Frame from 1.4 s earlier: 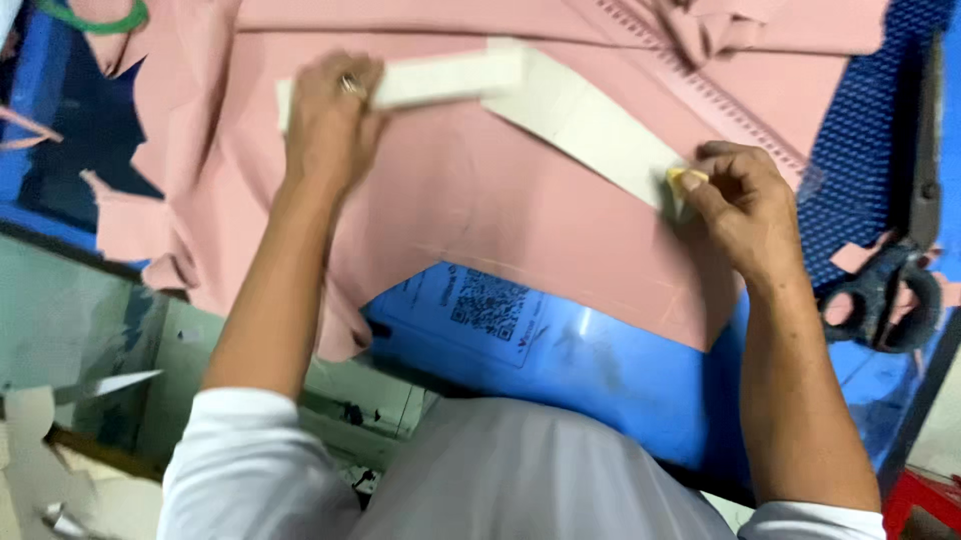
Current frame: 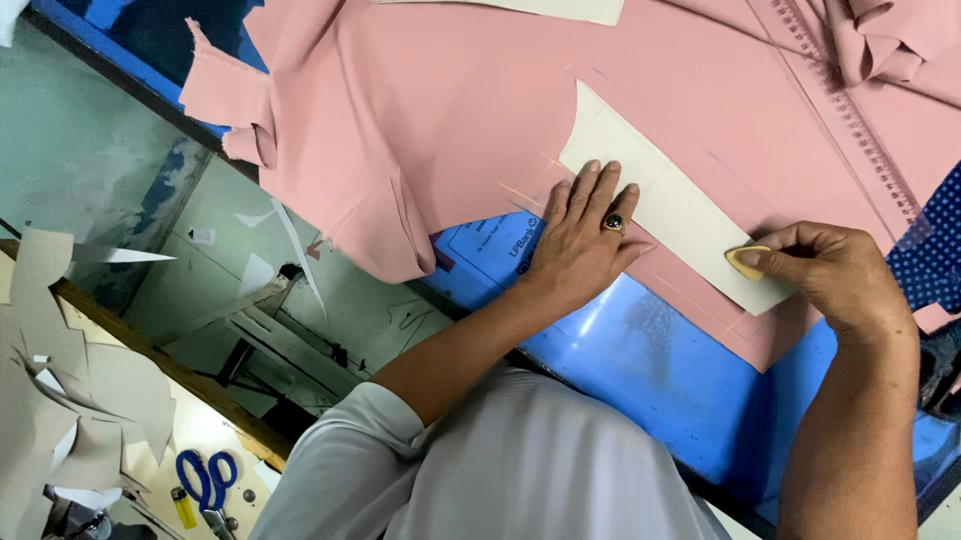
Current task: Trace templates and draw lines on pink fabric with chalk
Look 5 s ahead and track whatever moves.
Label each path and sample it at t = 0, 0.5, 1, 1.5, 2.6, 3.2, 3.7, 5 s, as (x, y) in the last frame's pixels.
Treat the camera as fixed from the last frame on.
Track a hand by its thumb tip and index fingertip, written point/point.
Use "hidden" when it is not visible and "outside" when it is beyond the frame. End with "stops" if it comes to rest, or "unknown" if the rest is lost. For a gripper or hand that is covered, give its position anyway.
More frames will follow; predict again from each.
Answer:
yellow tailor's chalk: (745, 261) (744, 259) (760, 254) (761, 244) (737, 281) (722, 289) (708, 293) (806, 309)
left hand: (652, 246)/(634, 188) (646, 244)/(626, 188) (652, 242)/(635, 191) (651, 241)/(636, 184) (652, 244)/(633, 182) (652, 227)/(637, 183) (690, 222)/(678, 214) (772, 277)/(776, 280)
right hand: (742, 257)/(749, 253) (741, 256)/(750, 250) (757, 256)/(768, 253) (755, 251)/(766, 238) (732, 283)/(745, 277) (712, 287)/(723, 291) (701, 291)/(714, 298) (792, 311)/(819, 302)

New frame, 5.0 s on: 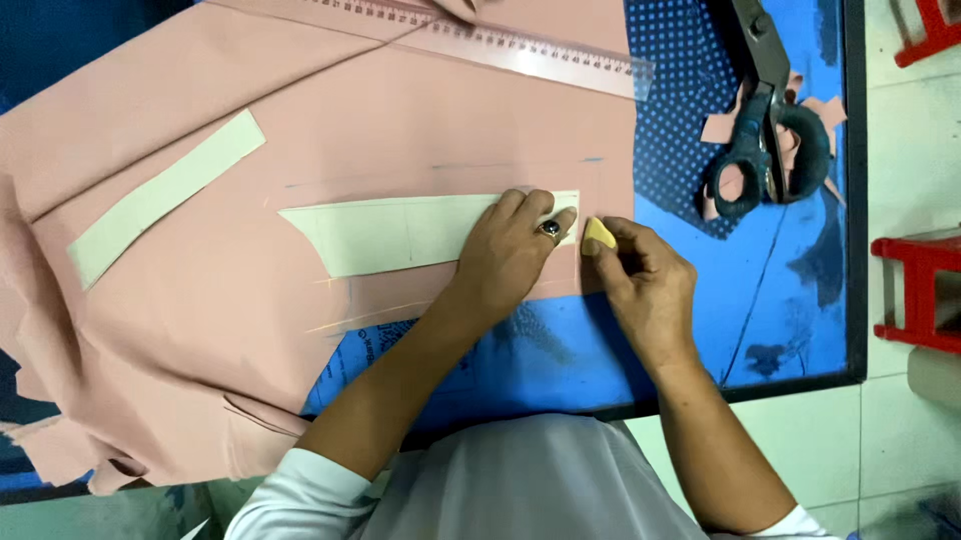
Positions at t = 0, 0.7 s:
yellow tailor's chalk: (599, 234) (588, 207)
left hand: (556, 227)/(565, 222) (560, 234)/(570, 203)
right hand: (591, 244)/(603, 220) (581, 214)/(591, 195)

